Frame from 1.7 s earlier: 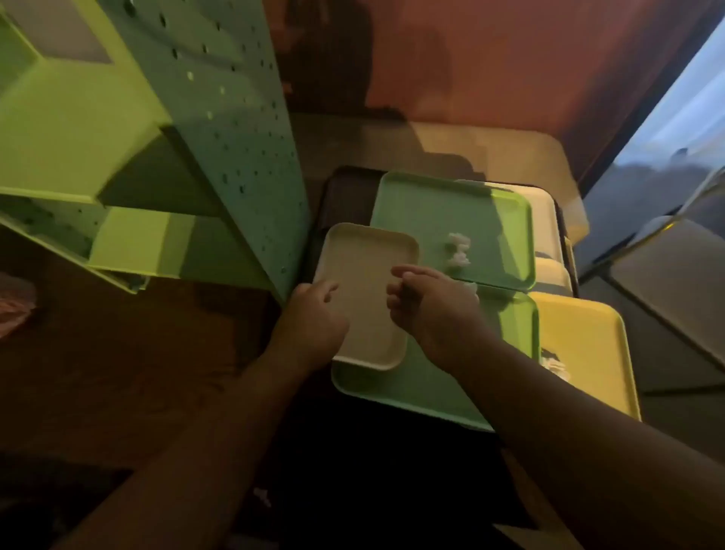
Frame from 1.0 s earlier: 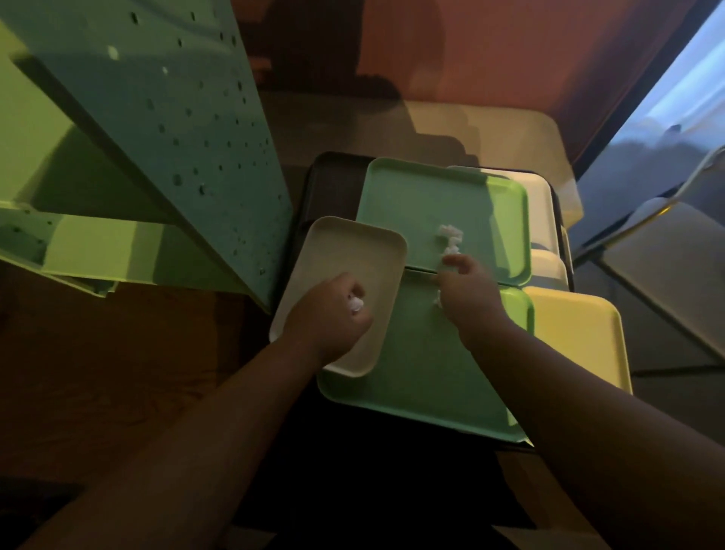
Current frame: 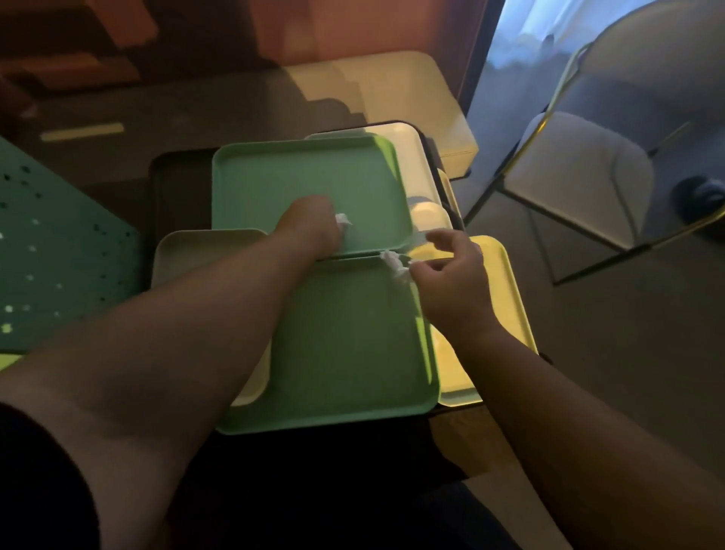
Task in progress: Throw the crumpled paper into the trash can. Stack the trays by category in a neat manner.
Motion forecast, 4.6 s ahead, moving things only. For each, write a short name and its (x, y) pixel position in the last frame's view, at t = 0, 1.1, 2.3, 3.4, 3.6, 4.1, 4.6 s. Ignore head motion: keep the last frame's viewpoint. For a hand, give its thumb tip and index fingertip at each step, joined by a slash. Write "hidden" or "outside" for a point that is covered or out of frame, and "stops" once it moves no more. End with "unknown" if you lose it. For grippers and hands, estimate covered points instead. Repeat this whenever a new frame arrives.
crumpled white paper: (394, 264) (641, 360) hidden hidden hidden hidden hidden
small beige tray: (493, 312) (493, 312) (493, 312) (493, 312) (493, 312) (493, 312) (502, 298)
left hand: (344, 220)/(326, 224) (513, 308)/(518, 316) (567, 388)/(558, 403) (676, 298)/(661, 288) (669, 271)/(660, 245) (482, 316)/(478, 283) (481, 302)/(469, 253)
right hand: (421, 262)/(429, 232) (522, 304)/(519, 292) (567, 418)/(560, 406) (689, 307)/(666, 294) (679, 277)/(655, 262) (508, 311)/(510, 295) (551, 282)/(542, 285)

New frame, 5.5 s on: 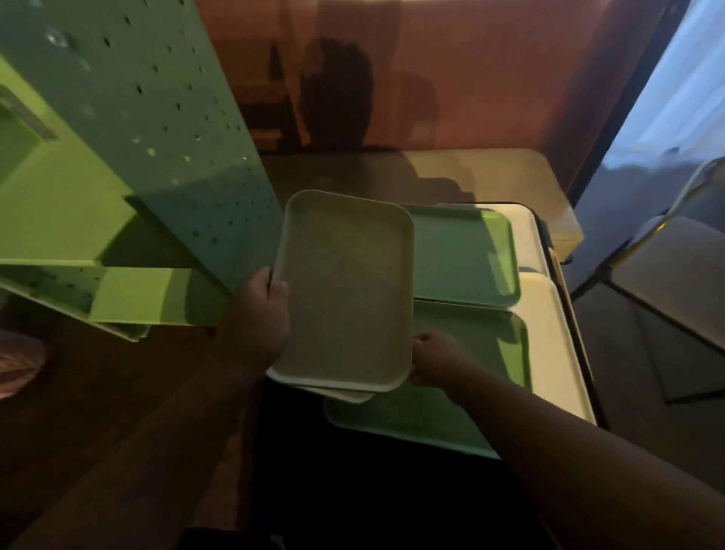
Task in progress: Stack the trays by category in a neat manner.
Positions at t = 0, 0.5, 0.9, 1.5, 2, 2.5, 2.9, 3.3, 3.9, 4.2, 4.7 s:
small beige tray: (346, 395) (371, 403) (395, 410) hidden hidden hidden hidden hidden hidden hidden hidden
small beige tray: (343, 291) (348, 299) (384, 315) (433, 337) (423, 331) (422, 364) (417, 362) (427, 337) (425, 236) stops
green tray: (442, 380) (442, 380) (442, 380) (442, 380) (442, 380) (442, 380) (416, 428) (426, 406) (429, 291) stops
left hand: (281, 277)/(289, 277) (279, 280)/(291, 274) (327, 293)/(337, 284) (381, 336)/(377, 310) (346, 302)/(349, 296) (359, 384)/(356, 373) (350, 356)/(325, 334) (357, 329)/(340, 317) (368, 235)/(358, 227) (367, 234)/(358, 221) (382, 231)/(354, 213)
right hand: (405, 349)/(406, 357) (371, 336)/(371, 343) (440, 350)/(427, 344) (476, 372)/(468, 343) (501, 331)/(494, 323) (475, 340)/(483, 329) (485, 369)/(520, 354) (498, 337)/(530, 326) (491, 239)/(516, 223) (484, 239)/(506, 224) (483, 239)/(515, 225)

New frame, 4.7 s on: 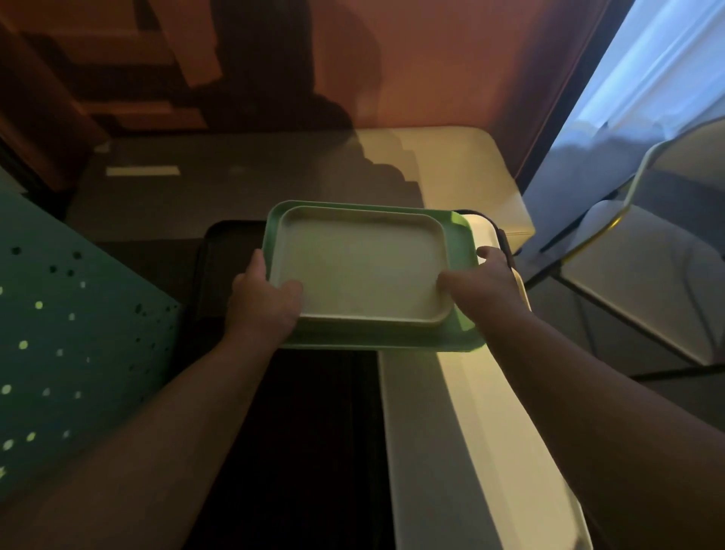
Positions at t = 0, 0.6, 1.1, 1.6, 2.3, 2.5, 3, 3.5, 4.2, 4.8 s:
small beige tray: (361, 264) (429, 336) (457, 388) (481, 427) (469, 428) (470, 424) (462, 307) (443, 299) (365, 412) (267, 440)
green tray: (372, 335) outside outside outside outside outside (665, 522) (565, 430) outside hidden
left hand: (296, 279)/(257, 244) (334, 357)/(348, 345) (395, 416)/(368, 356) (435, 454)/(390, 415) (434, 451)/(388, 421) (438, 442)/(390, 418) (429, 314)/(391, 305) (417, 316)/(367, 296) (304, 428)/(245, 381) (161, 529)/(152, 454)
right hand: (439, 274)/(477, 248) (511, 418)/(530, 404) (632, 447)/(593, 438) (555, 434)/(556, 416) (539, 430)/(547, 411) (543, 427)/(552, 402) (531, 309)/(526, 297) (501, 303)/(508, 288) (428, 408)/(438, 405) (326, 430)/(351, 423)

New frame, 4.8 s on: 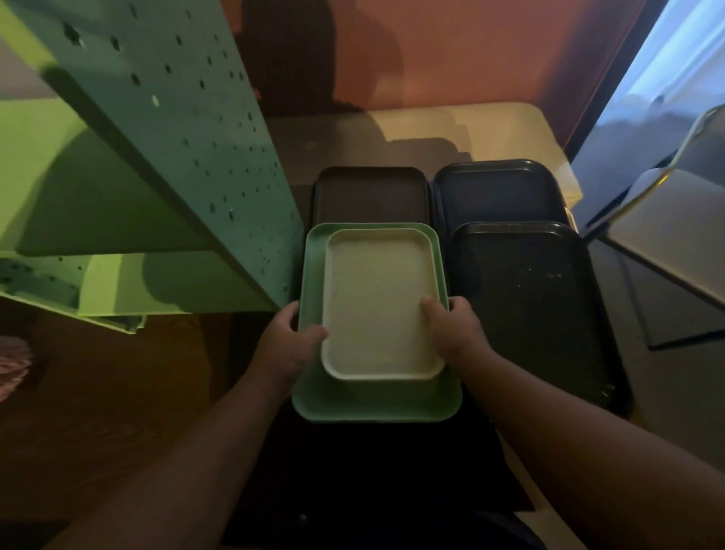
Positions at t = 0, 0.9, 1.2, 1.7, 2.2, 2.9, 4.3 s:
small beige tray: (382, 304) (379, 304) (402, 297) (387, 223) (377, 225) (382, 233) (603, 269)
green tray: (377, 400) (376, 398) (397, 397) (392, 308) (385, 309) (384, 321) (603, 208)
dark brown tray: (372, 196) (372, 196) (372, 196) hidden hidden hidden (586, 145)
left hand: (334, 329)/(309, 305) (342, 328)/(301, 299) (363, 316)/(311, 284) (349, 244)/(302, 225) (378, 243)/(351, 211) (369, 247)/(331, 210) (535, 272)/(528, 218)
right hand: (426, 293)/(438, 301) (418, 305)/(437, 299) (449, 304)/(454, 299) (430, 224)/(435, 226) (415, 229)/(433, 230) (403, 241)/(412, 245) (653, 279)/(639, 258)

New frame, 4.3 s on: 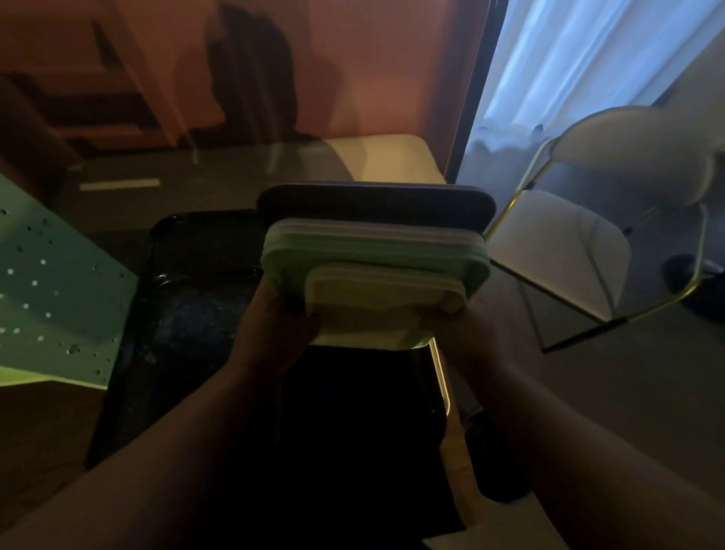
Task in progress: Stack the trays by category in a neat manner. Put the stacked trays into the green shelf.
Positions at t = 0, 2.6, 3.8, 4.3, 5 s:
green tray: (376, 249) hidden hidden hidden outside
dark brown tray: (376, 208) hidden hidden hidden outside

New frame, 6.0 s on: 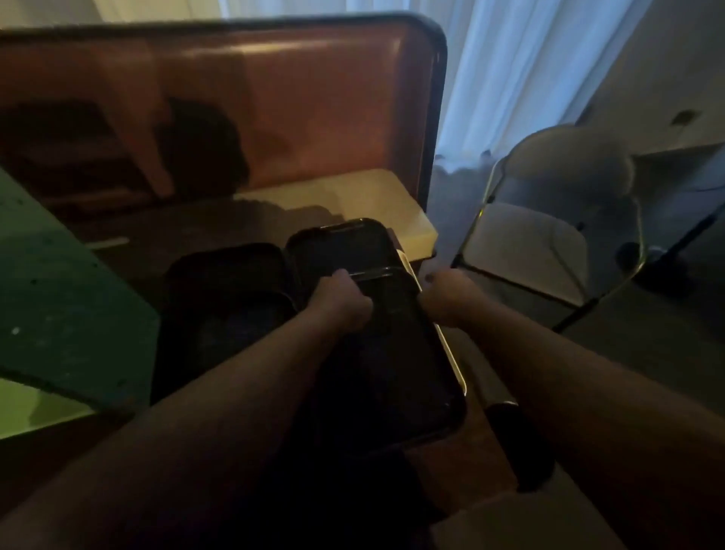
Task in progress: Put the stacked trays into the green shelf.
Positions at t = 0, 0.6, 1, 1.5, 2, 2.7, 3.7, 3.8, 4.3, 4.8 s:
black tray: (391, 357) (386, 356) (388, 349) (365, 283) (357, 281) (336, 311) (212, 400) (214, 398) (233, 385) (229, 316)
black tray: (343, 249) (343, 249) (343, 249) hidden hidden (351, 412) hidden hidden hidden hidden
black tray: (227, 340) (227, 340) (227, 340) (227, 340) (227, 340) (227, 340) hidden hidden (271, 478) (263, 407)
left hand: (363, 301)/(348, 289) (344, 356)/(315, 342) (325, 327)/(311, 333) (299, 265)/(299, 278) (325, 288)/(304, 282) (275, 323)/(269, 320) (156, 450)/(139, 429) (161, 454)/(140, 438) (183, 437)/(153, 443) (204, 361)/(152, 350)
right hand: (423, 294)/(425, 293) (436, 362)/(441, 361) (442, 331)/(441, 329) (419, 281)/(415, 275) (404, 294)/(409, 280) (395, 303)/(394, 314) (291, 398)/(304, 370) (291, 403)/(309, 386) (318, 353)/(317, 377) (309, 305)/(309, 321)

